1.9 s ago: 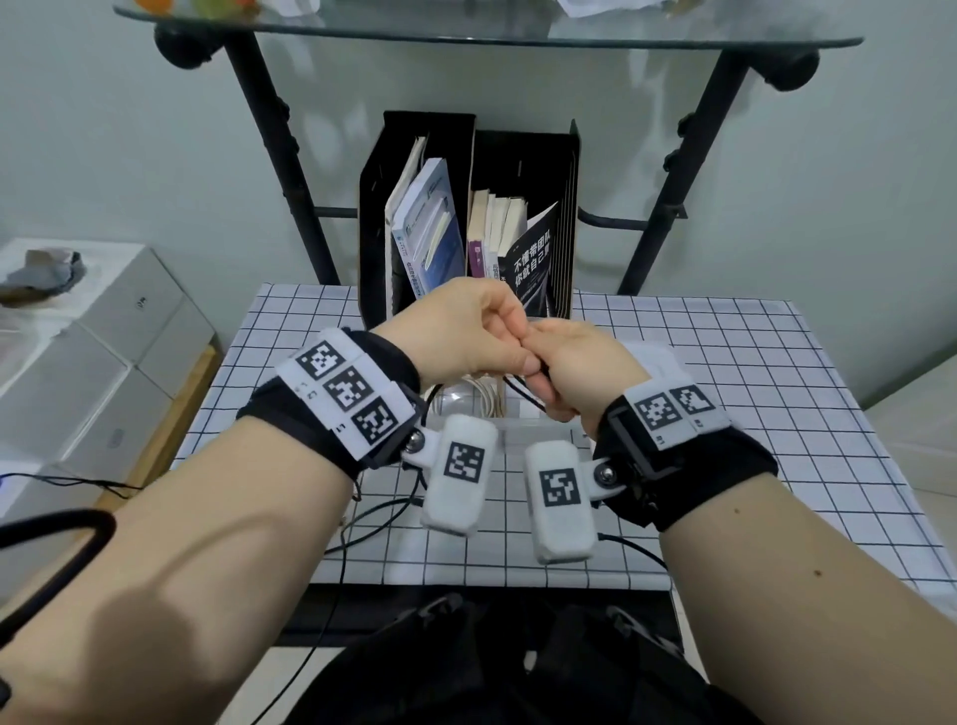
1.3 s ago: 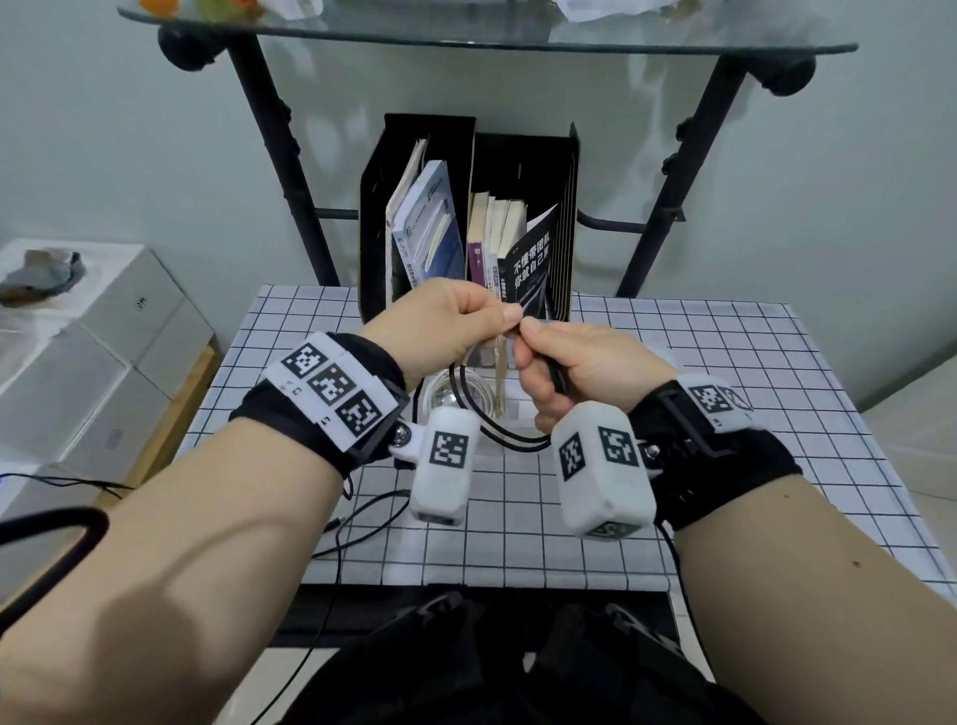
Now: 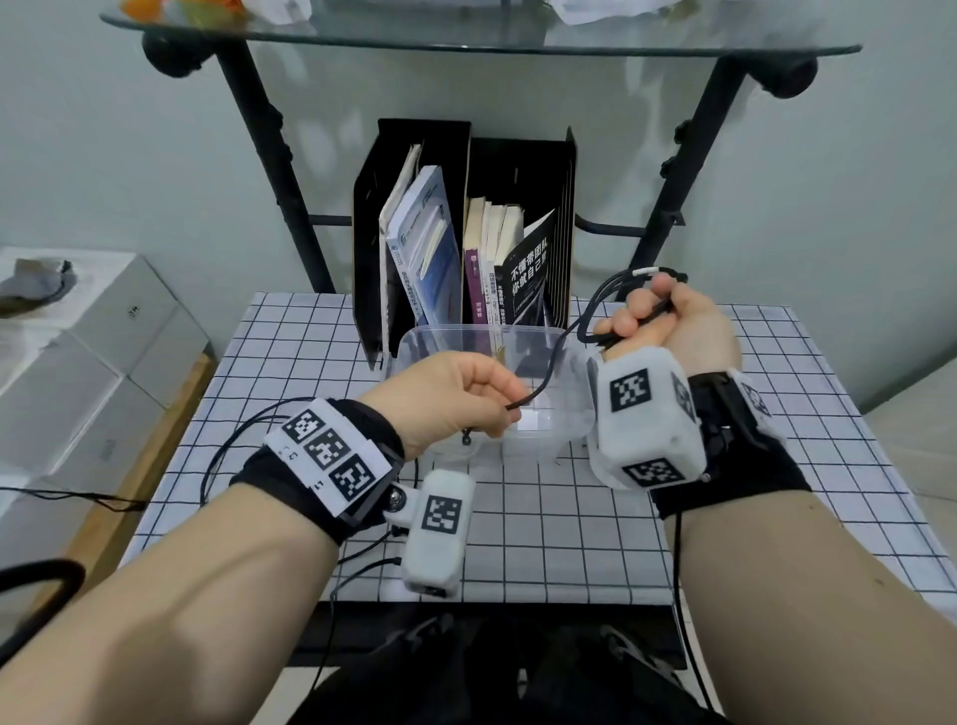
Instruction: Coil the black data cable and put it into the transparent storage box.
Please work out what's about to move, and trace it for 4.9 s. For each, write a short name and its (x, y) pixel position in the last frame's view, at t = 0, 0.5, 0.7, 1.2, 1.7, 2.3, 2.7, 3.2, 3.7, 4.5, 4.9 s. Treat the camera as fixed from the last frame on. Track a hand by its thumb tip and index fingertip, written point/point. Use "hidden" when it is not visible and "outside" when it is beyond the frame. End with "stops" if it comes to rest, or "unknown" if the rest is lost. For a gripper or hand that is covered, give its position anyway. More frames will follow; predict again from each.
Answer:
black data cable: (606, 306) (554, 378) (517, 402) (501, 409) (537, 342) (621, 284) (603, 295) (544, 381) (493, 424) (501, 387) (544, 328)
left hand: (507, 426)/(526, 403) (540, 369)/(537, 359) (530, 371)/(518, 351) (520, 339)/(514, 353) (477, 314)/(490, 342) (500, 393)/(511, 395) (532, 411)/(555, 418) (531, 401)/(542, 399) (523, 366)/(509, 361) (498, 295)/(500, 347) (467, 313)/(491, 365)
right hand: (660, 293)/(658, 290) (527, 354)/(529, 363) (521, 313)/(515, 375) (518, 336)/(509, 385) (578, 277)/(578, 311) (690, 271)/(690, 285) (636, 269)/(622, 268) (522, 353)/(523, 373) (500, 333)/(506, 394) (533, 302)/(516, 347) (606, 264)/(601, 300)

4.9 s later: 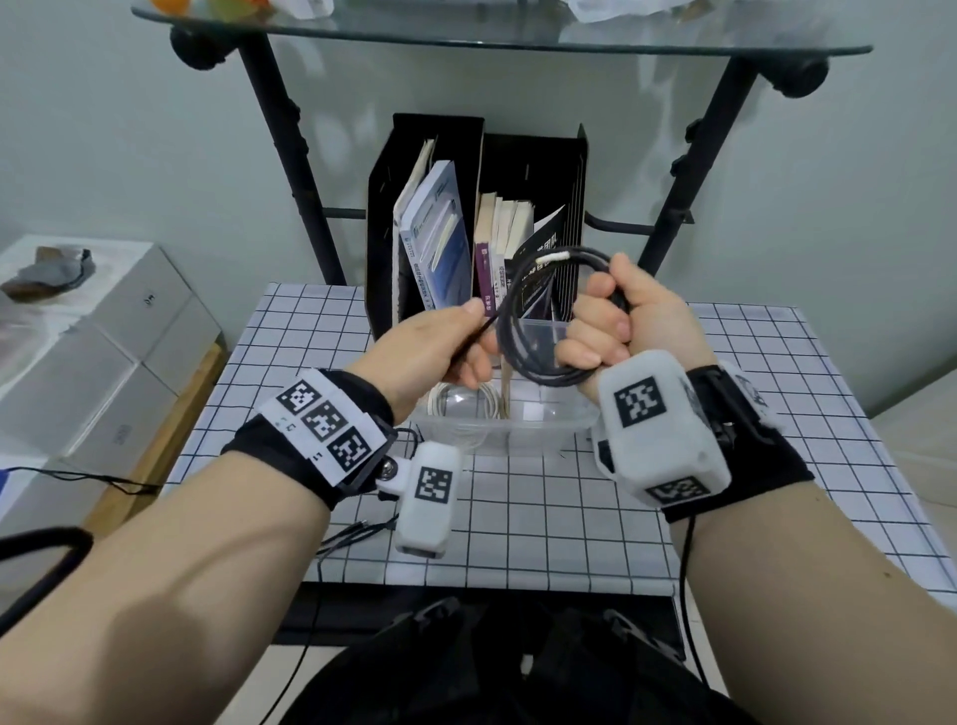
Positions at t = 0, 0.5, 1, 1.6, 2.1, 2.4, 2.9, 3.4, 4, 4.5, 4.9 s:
black data cable: (553, 317) (639, 299) (658, 318) (521, 386) (516, 364) (516, 365) (567, 316) (629, 303) (556, 362) (531, 401) (501, 400)
left hand: (479, 301)/(501, 352) (487, 388)/(506, 383) (496, 374)/(513, 386) (534, 320)/(528, 338) (501, 289)/(519, 341) (502, 286)/(498, 339) (477, 337)/(501, 363) (500, 409)/(528, 409) (542, 373)/(534, 373) (525, 372)/(530, 356) (510, 321)/(499, 323)
right hand: (615, 256)/(609, 290) (704, 290)/(706, 300) (713, 299)/(713, 299) (522, 321)/(504, 363) (557, 284)/(535, 330) (557, 293)/(551, 333) (644, 273)/(629, 302) (694, 297)/(680, 302) (553, 307)/(534, 323) (525, 345)/(527, 374) (511, 315)/(516, 371)

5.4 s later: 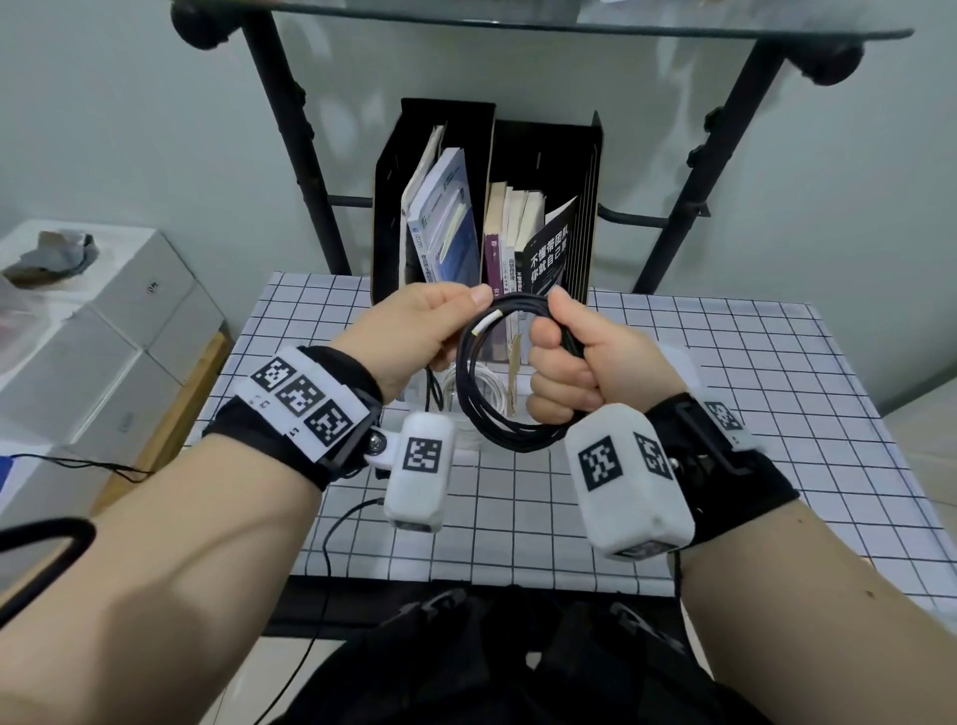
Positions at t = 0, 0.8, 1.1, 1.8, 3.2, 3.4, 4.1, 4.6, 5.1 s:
black data cable: (514, 371) (600, 314) (618, 310) (596, 333) (514, 413) (500, 410) (444, 423) (439, 413) (513, 371)
left hand: (491, 289)/(488, 329) (478, 385)/(502, 392) (496, 408)/(517, 418) (524, 418)/(553, 413) (493, 398)/(506, 370) (469, 399)/(478, 376) (388, 402)/(402, 411) (366, 358)/(378, 379) (460, 301)/(500, 340)
right hand: (551, 287)/(554, 337) (679, 275)/(663, 300) (700, 279)/(676, 299) (615, 280)/(595, 291) (484, 409)/(508, 418) (483, 380)/(483, 408) (432, 379)/(434, 412) (440, 349)/(437, 386) (552, 293)/(542, 331)

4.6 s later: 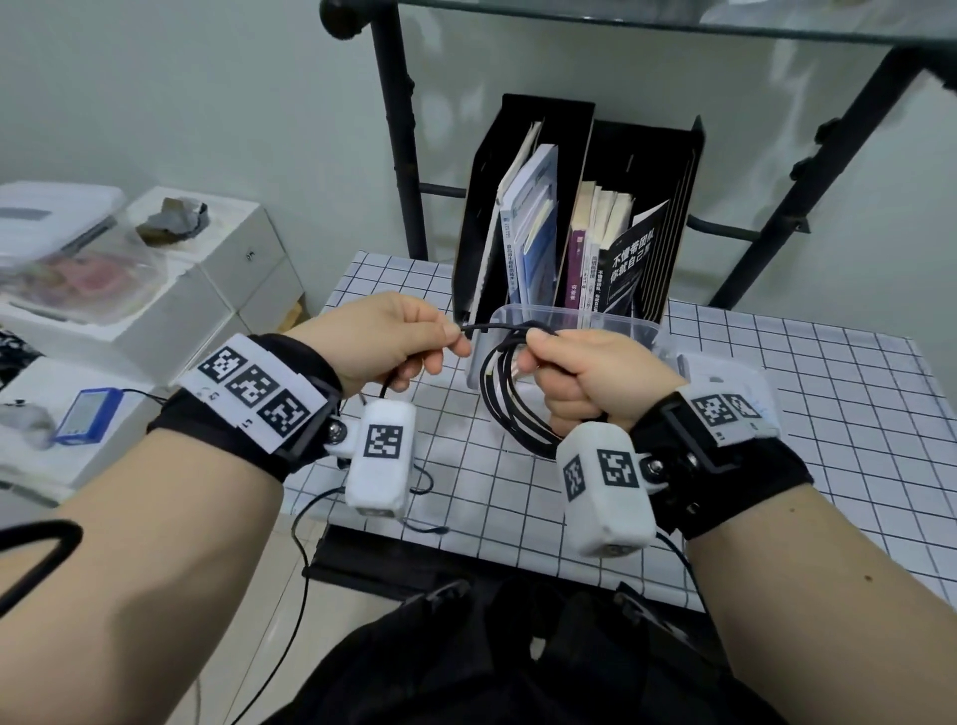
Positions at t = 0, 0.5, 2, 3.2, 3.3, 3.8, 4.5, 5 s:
black data cable: (520, 392) (601, 358) (811, 330) (676, 419) (667, 417) (628, 389) (624, 361) (634, 347)
left hand: (458, 331)/(467, 353) (557, 287)/(587, 329) (632, 390)/(638, 389) (635, 396)/(663, 365) (620, 389)/(647, 359) (640, 309)/(648, 340) (633, 283)/(635, 317) (613, 277)/(629, 318)
right hand: (529, 331)/(523, 365) (653, 286)/(641, 320) (900, 326)/(881, 341) (652, 344)/(651, 377) (638, 339)/(633, 403) (655, 319)/(644, 360) (676, 290)/(667, 334) (695, 279)/(682, 318)

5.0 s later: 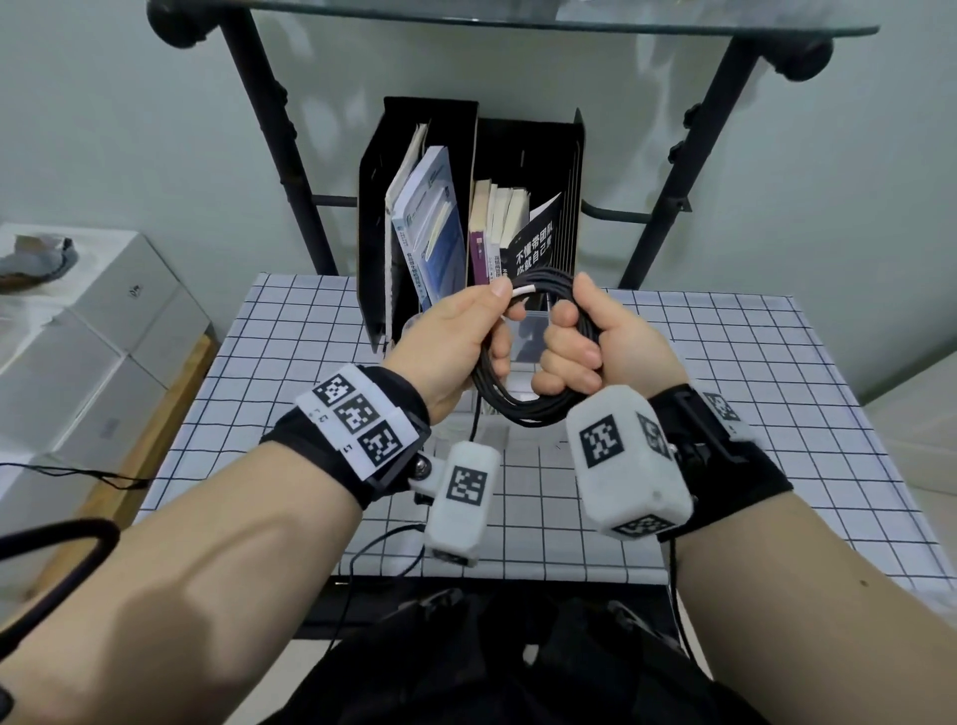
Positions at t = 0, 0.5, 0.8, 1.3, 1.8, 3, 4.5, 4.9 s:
black data cable: (531, 347) (615, 316) (638, 326) (601, 371) (532, 396) (539, 353) (531, 361) (525, 359)
left hand: (502, 279)/(523, 318) (515, 416)/(535, 414) (519, 430)/(537, 416) (529, 401)/(551, 387) (531, 355)/(527, 335) (496, 356)/(497, 355) (506, 392)/(520, 351) (501, 384)/(482, 360)
right hand: (578, 273)/(568, 315) (687, 280)/(667, 306) (687, 306)/(679, 310) (604, 298)/(596, 320) (523, 301)/(505, 379) (585, 280)/(566, 321) (559, 306)/(554, 346) (549, 305)/(542, 344)

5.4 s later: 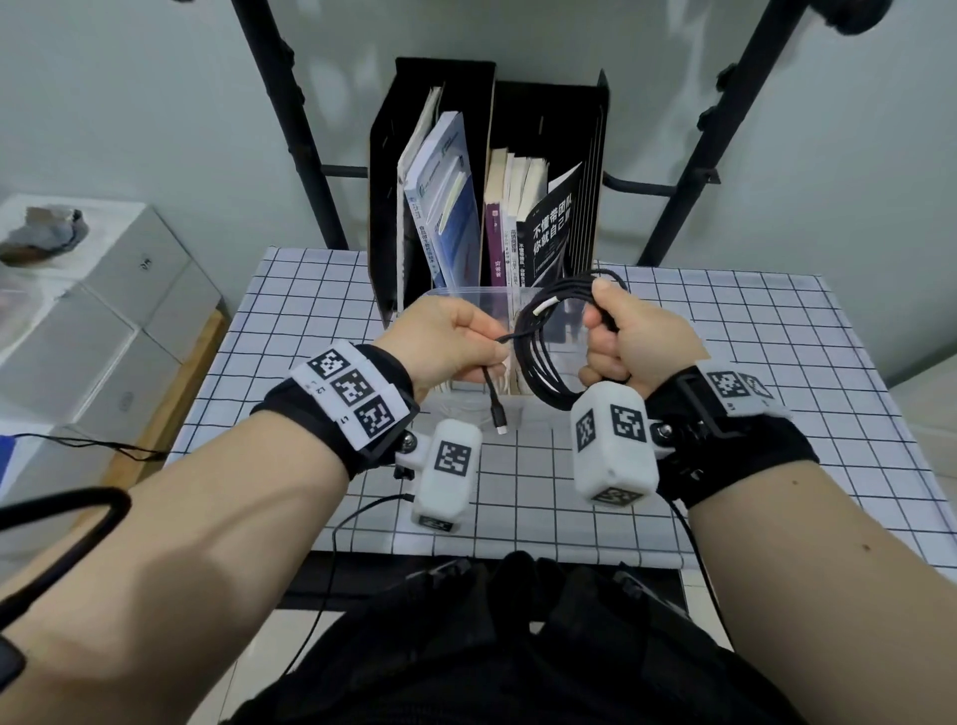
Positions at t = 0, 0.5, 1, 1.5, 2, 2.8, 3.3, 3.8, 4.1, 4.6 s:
black data cable: (562, 341) (585, 322) (569, 323) (553, 327) (551, 332) (562, 332) (563, 323) (565, 323) (585, 320) (580, 310)
left hand: (501, 356)/(500, 341) (488, 328)/(484, 322) (515, 318)/(537, 329) (532, 340)/(540, 330) (521, 342)/(532, 327) (527, 324)/(543, 332) (529, 335)/(540, 326) (516, 349)/(514, 335) (495, 351)/(493, 335) (513, 338)/(537, 316)
right hand: (597, 282)/(591, 320) (634, 256)/(626, 296) (625, 259)/(619, 297) (599, 266)/(594, 308) (576, 290)/(576, 319) (583, 294)/(588, 325) (584, 287)/(584, 317) (597, 274)/(584, 309) (639, 263)/(630, 302) (644, 264)/(635, 297)

